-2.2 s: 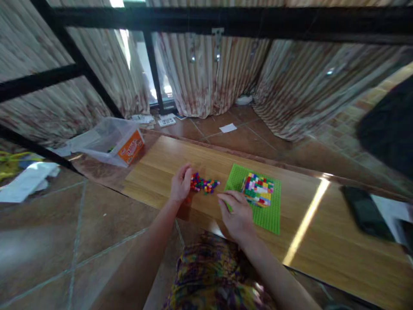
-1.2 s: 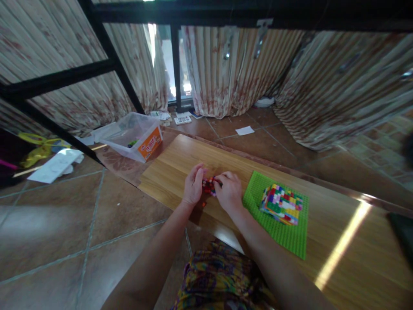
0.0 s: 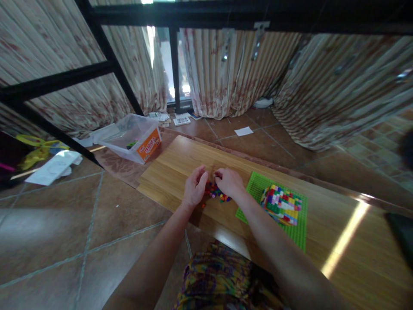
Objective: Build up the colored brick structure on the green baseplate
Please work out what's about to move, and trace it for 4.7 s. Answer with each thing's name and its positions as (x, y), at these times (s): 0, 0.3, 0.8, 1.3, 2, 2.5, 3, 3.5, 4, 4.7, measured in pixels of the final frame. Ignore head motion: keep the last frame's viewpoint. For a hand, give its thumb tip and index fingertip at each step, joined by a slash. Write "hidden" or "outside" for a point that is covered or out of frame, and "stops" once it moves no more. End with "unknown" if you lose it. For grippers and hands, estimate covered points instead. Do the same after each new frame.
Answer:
small white brick: hidden hidden (216, 175) (215, 177) (212, 179) (210, 179) (256, 206) (287, 207) (284, 205) (284, 205)
left hand: (207, 173)/(206, 168) (208, 177)/(207, 168) (208, 178)/(208, 169) (209, 178)/(208, 169) (211, 179)/(212, 181) (210, 178)/(212, 177) (210, 177)/(210, 173) stops
right hand: (217, 178)/(213, 176) (216, 175)/(213, 176) (220, 178)/(213, 176) (216, 179)/(215, 178) (214, 183)/(210, 180) (211, 181)/(207, 181) (260, 208)/(252, 205) (292, 210)/(284, 207) (286, 209)/(283, 207) (288, 212)/(278, 205)

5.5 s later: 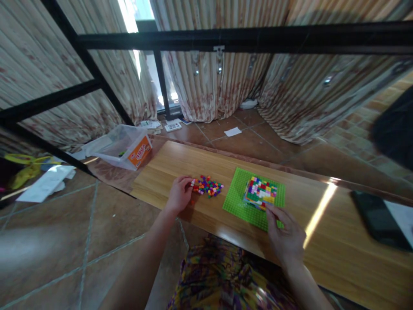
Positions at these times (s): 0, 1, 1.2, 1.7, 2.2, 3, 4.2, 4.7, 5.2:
small white brick: (192, 183) (201, 182) (218, 188) (245, 214) (273, 205) (264, 193) (262, 194) (268, 194) (265, 193)
left hand: (191, 187)/(196, 182) (201, 183)/(203, 183) (218, 189)/(219, 188) (247, 217)/(240, 208) (218, 201)/(220, 204) (213, 197)/(216, 195) (194, 189)/(195, 188) (191, 189)/(193, 186) (191, 186)/(191, 183)
right hand: (269, 212)/(265, 207) (263, 212)/(258, 207) (246, 206)/(239, 199) (248, 216)/(243, 213) (274, 205)/(273, 201) (264, 196)/(261, 197) (264, 196)/(263, 202) (269, 195)/(266, 196) (265, 193)/(263, 196)

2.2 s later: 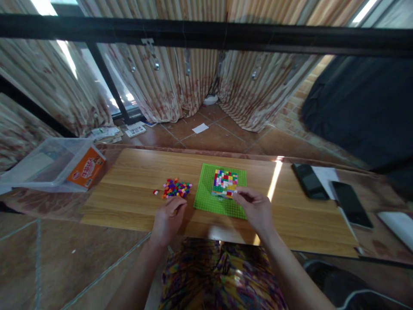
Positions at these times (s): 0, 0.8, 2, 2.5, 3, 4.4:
small white brick: (234, 194) (227, 185) (226, 186) (230, 185) (227, 184) hidden
small pale pink brick: (156, 193) (156, 193) (158, 193) (157, 193) (157, 193) (202, 211)
left hand: (185, 204)/(188, 206) (181, 201)/(185, 198) (160, 198)/(161, 196) (157, 198)/(159, 195) (157, 195)/(157, 191) (203, 214)/(206, 213)
right hand: (234, 194)/(235, 190) (226, 187)/(225, 189) (227, 187)/(228, 192) (230, 185)/(228, 187) (227, 185)/(226, 187) (204, 213)/(202, 211)

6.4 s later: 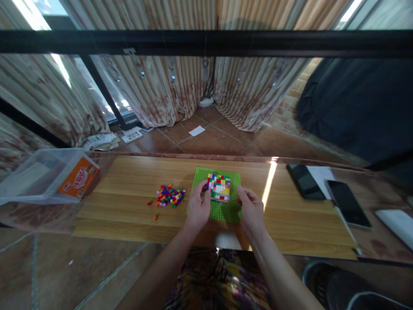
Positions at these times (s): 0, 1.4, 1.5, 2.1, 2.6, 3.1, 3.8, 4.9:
small pink brick: hidden hidden hidden (180, 201) (225, 202) (229, 190) (230, 187) hidden
left hand: (208, 190)/(208, 182) (172, 226)/(158, 208) (162, 225)/(144, 211) (173, 201)/(159, 187) (168, 200)/(160, 188) (166, 199)/(160, 188) stops
right hand: (238, 188)/(236, 193) (223, 218)/(219, 212) (202, 219)/(198, 216) (181, 200)/(180, 200) (228, 206)/(227, 204) (233, 192)/(228, 191) (232, 187)/(232, 186) (216, 209)/(213, 205)

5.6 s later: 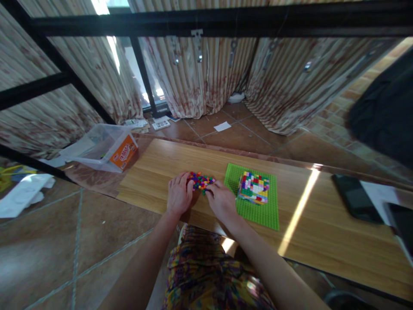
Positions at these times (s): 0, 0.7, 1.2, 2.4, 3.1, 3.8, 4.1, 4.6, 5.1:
small dark blue brick: (205, 190) (241, 210) (271, 190) (268, 186) (267, 187) hidden hidden hidden hidden
small green brick: hidden (203, 192) (203, 192) (203, 192) (203, 192) (203, 192) (203, 192) (204, 193) (271, 198)
right hand: (208, 191)/(204, 191) (240, 211)/(243, 214) (273, 192)/(270, 189) (270, 189)/(267, 188) (268, 188)/(269, 187) (254, 195)/(252, 192) (209, 199)/(205, 200) (207, 196)/(204, 199) (275, 198)/(269, 199)

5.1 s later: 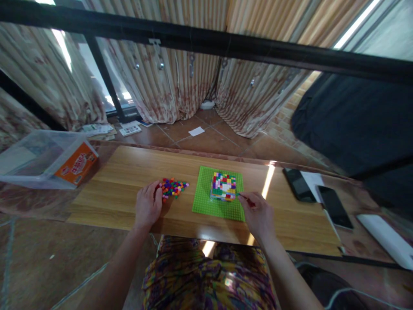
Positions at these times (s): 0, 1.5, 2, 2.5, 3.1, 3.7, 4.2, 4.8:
small green brick: (238, 195) (231, 188) (231, 189) hidden hidden hidden hidden hidden
small light pink brick: (187, 184) (187, 184) (187, 184) (187, 184) (188, 185) (204, 201) (234, 188) (234, 186)
right hand: (240, 195)/(237, 196) (235, 193)/(229, 189) (234, 194)/(226, 190) (233, 201)/(228, 197) (190, 186)/(186, 186) (205, 203)/(202, 202) (236, 189)/(231, 189) (235, 189)/(234, 187)

